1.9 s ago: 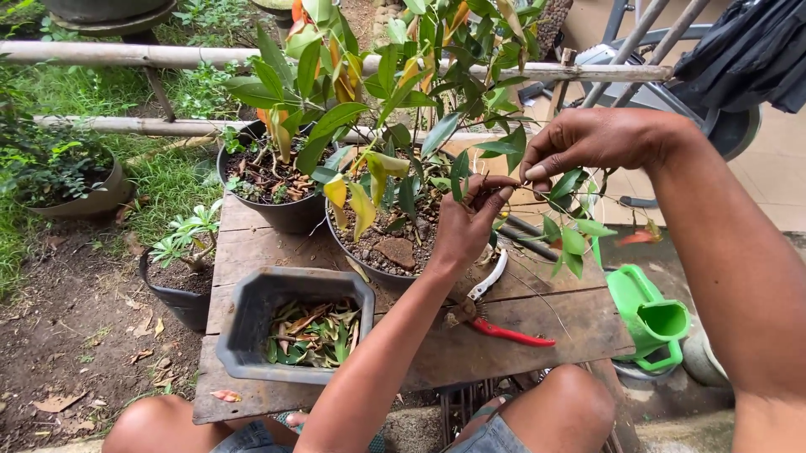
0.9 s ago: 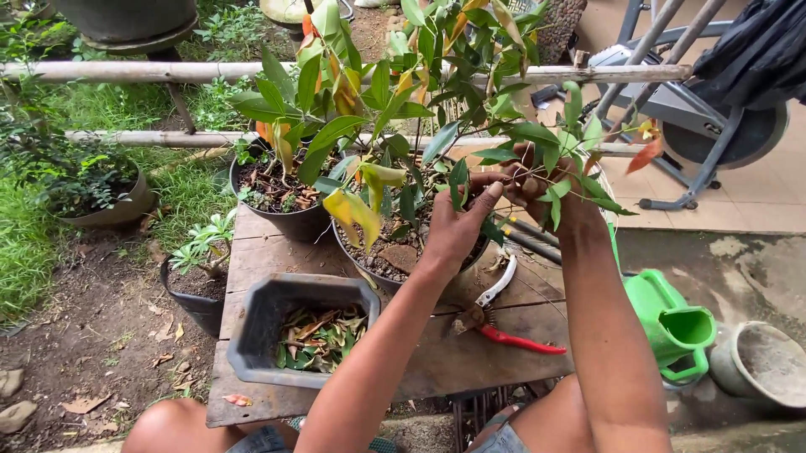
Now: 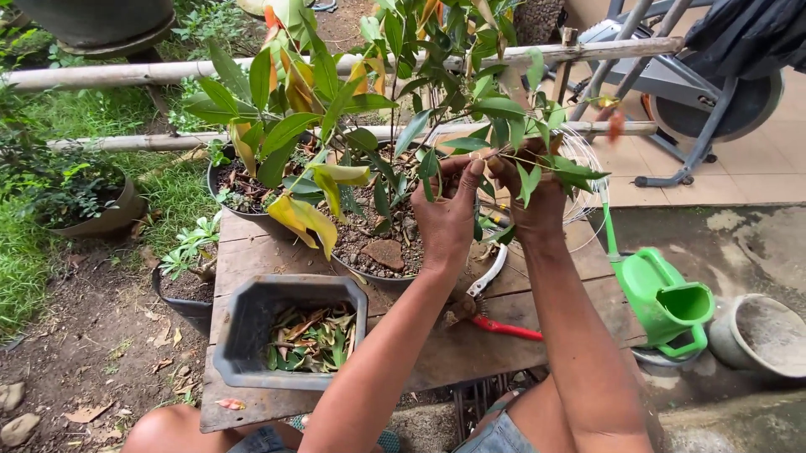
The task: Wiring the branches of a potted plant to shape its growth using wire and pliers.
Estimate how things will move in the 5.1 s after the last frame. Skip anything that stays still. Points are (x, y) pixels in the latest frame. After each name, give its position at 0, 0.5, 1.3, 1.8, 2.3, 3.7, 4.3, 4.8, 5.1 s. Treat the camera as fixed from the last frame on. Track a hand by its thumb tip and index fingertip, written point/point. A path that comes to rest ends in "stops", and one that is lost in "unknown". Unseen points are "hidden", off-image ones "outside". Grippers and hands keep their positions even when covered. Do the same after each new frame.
thin piece of training wire: (491, 156) (488, 161) (506, 169) (498, 163) (503, 168) (492, 164) (486, 160) (484, 158) (485, 154)
leafy branch of potted plant: (531, 145) (528, 146) (548, 138) (533, 140) (530, 138) (536, 166) (529, 143) (528, 138) (522, 134)
left hand: (485, 158)/(476, 157) (482, 157)/(473, 159) (505, 177)/(493, 174) (487, 165)/(485, 166) (491, 171)/(492, 173) (481, 167)/(477, 163) (470, 164)/(473, 167) (475, 162)/(477, 160) (476, 162)/(475, 160)
right hand: (489, 157)/(505, 150) (486, 170)/(501, 167) (508, 165)/(522, 163) (537, 201)/(600, 154) (541, 153)/(526, 160) (510, 137)/(486, 148) (481, 164)/(481, 137) (471, 173)/(478, 147) (477, 156)/(498, 126)

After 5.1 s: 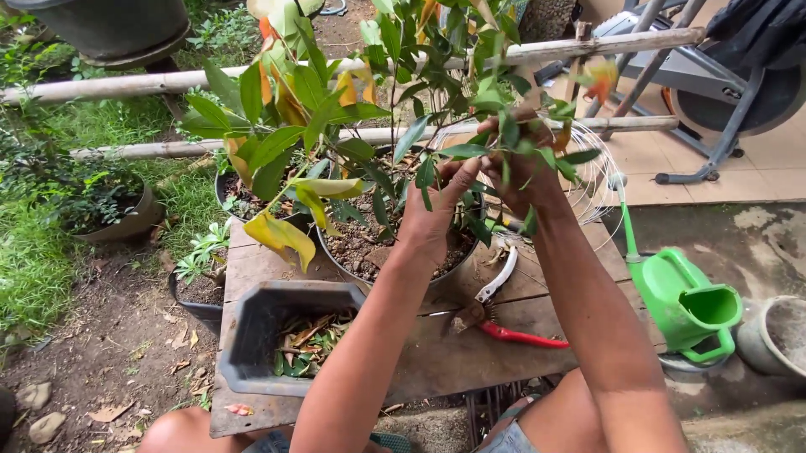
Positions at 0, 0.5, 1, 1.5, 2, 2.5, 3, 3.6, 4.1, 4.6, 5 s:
thin piece of training wire: (487, 154) (486, 148) (485, 148) (483, 152) (497, 178) (497, 178) (495, 187) (495, 175) (491, 175) (475, 184) (469, 186)
leafy branch of potted plant: (526, 132) (527, 118) (522, 121) (519, 109) (543, 137) (535, 134) (519, 146) (525, 122) (525, 123) (510, 126) (499, 133)
left hand: (477, 163)/(477, 161) (467, 156)/(463, 160) (469, 151)/(461, 157) (482, 159)/(470, 154) (492, 198)/(486, 178) (482, 199)/(490, 186) (481, 197)/(492, 188) (486, 205)/(486, 179) (444, 223)/(452, 198) (443, 220)/(443, 204) (449, 212)/(439, 217)
right hand: (480, 155)/(502, 124) (482, 138)/(507, 128) (485, 136)/(493, 143) (483, 159)/(502, 133) (545, 173)/(561, 170) (501, 162)/(512, 159) (517, 170)/(520, 175) (506, 161)/(517, 157) (512, 190)/(506, 170) (455, 203)/(464, 196) (458, 187)/(463, 195)

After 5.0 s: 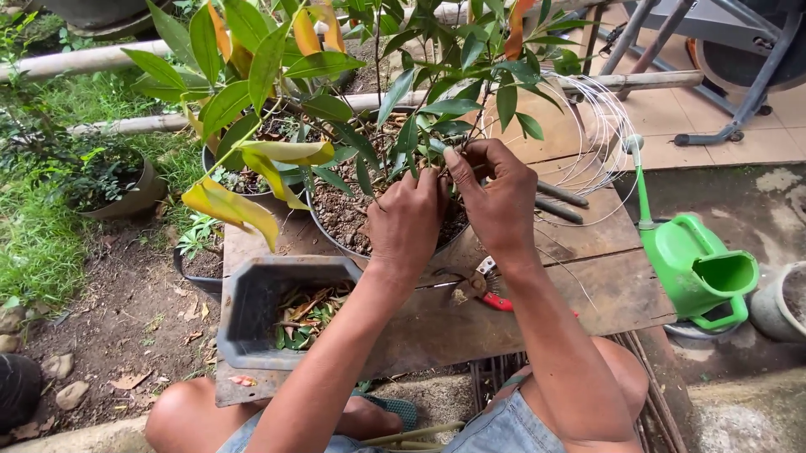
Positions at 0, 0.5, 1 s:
leafy branch of potted plant: (494, 88) (518, 103) (521, 100)

